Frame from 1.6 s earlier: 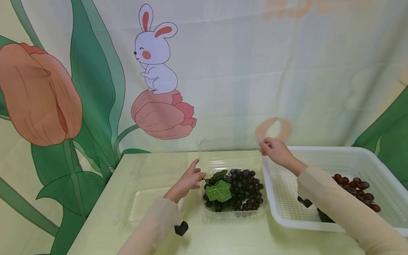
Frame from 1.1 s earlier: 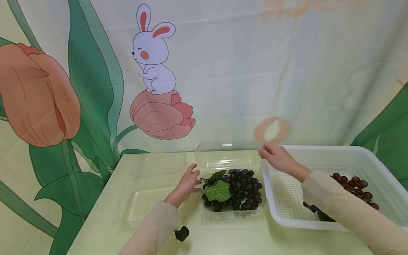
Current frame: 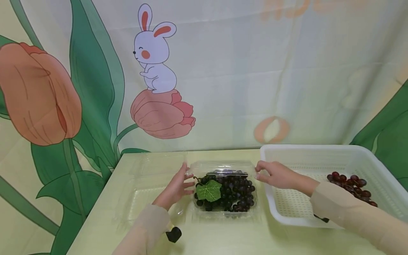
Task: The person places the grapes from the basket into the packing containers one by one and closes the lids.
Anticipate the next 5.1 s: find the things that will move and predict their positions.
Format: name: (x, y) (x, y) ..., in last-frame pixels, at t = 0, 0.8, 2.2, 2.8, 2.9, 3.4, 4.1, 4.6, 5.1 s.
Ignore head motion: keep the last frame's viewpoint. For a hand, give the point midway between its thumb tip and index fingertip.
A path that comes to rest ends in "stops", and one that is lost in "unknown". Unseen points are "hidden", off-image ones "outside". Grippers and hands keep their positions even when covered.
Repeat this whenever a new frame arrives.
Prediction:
left hand: (186, 160) (189, 174) (190, 187) (190, 190) (189, 190) stops
right hand: (246, 170) (248, 183) (249, 193) (249, 200) (248, 202) (239, 206) (237, 215) (239, 218) (241, 217)

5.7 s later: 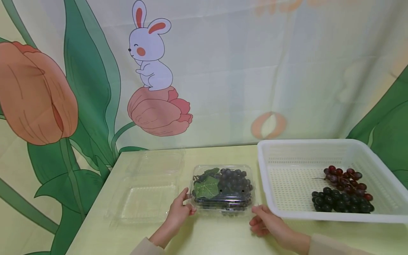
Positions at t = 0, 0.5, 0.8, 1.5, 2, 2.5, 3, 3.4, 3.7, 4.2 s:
clear plastic clamshell container of dark grapes: (222, 190) (223, 190) (222, 191) (222, 189) (221, 186) (219, 183) stops
left hand: (186, 189) (186, 189) (185, 189) (184, 188) (184, 186) (183, 184) (184, 182) stops
right hand: (242, 200) (241, 199) (240, 200) (240, 198) (240, 196) (238, 191) (237, 187) (232, 197) (235, 193) (264, 166)

